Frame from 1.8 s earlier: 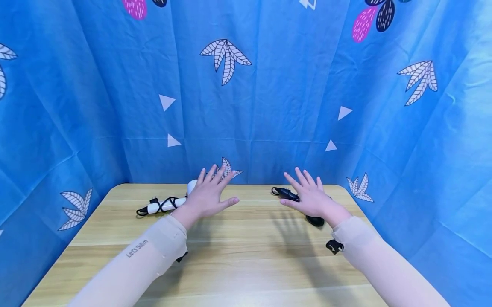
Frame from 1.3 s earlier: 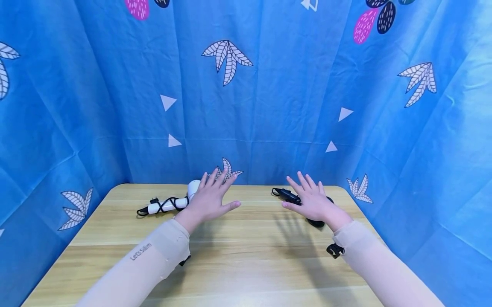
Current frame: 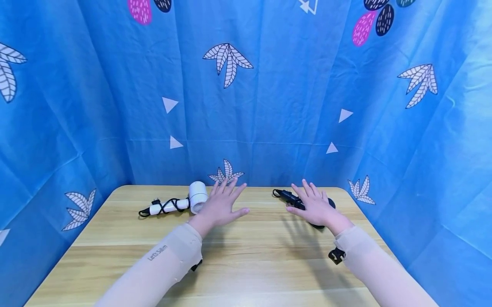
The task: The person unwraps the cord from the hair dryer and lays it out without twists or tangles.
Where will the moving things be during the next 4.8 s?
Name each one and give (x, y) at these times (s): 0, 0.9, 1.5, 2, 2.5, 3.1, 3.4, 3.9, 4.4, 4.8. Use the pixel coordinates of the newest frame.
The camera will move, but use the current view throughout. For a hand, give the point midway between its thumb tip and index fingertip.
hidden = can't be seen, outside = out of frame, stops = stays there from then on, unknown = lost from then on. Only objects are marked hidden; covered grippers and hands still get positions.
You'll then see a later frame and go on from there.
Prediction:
left hand: (245, 196) (252, 202) (257, 204) unknown

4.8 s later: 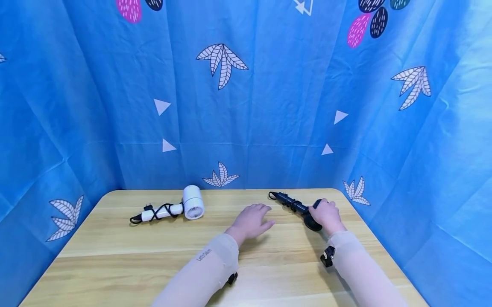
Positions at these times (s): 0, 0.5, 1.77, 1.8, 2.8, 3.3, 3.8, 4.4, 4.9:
black hair dryer with cord: (305, 211) (305, 212) (302, 216) (302, 216) (298, 219) (296, 221) (295, 222) (293, 224) (291, 225)
left hand: (270, 216) (273, 215) (275, 216) (275, 216) (273, 218) (270, 219) (269, 220) (267, 222) (264, 225)
right hand: (316, 206) (317, 206) (312, 208) (312, 208) (305, 209) (302, 210) (300, 211) (301, 212) (300, 215)

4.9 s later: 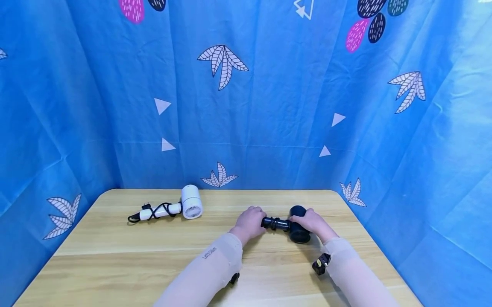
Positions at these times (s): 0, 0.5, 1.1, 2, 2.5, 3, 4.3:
black hair dryer with cord: (289, 225) (288, 226) (285, 228) (281, 225) (277, 221) (275, 216) (267, 208)
left hand: (263, 225) (260, 227) (258, 228) (251, 226) (247, 221) (246, 217) (237, 210)
right hand: (297, 216) (294, 219) (292, 221) (287, 217) (281, 214) (280, 211) (272, 201)

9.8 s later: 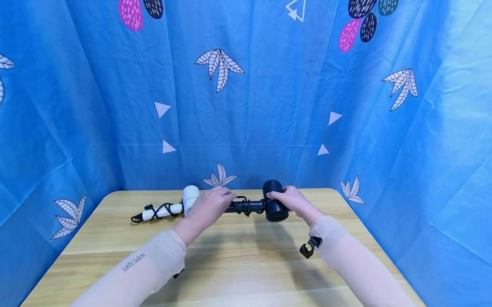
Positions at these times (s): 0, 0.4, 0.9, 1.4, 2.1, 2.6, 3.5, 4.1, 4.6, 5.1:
left hand: (230, 200) (229, 199) (229, 201) (226, 202) (216, 206) (222, 211) (223, 215) (222, 216) (222, 212) (221, 207)
right hand: (271, 196) (270, 196) (271, 196) (274, 194) (274, 192) stops

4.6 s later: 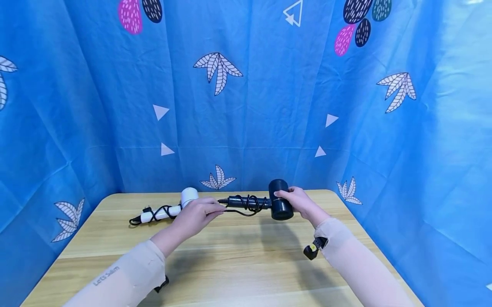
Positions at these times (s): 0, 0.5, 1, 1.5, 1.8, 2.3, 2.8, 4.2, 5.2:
black hair dryer with cord: (268, 203) (267, 205) (267, 206) (266, 207) (266, 209) (266, 211) (266, 213) (267, 213) (270, 209)
left hand: (222, 213) (220, 209) (223, 202) (225, 195) (226, 189) (223, 183) (224, 179) (216, 196) (214, 215)

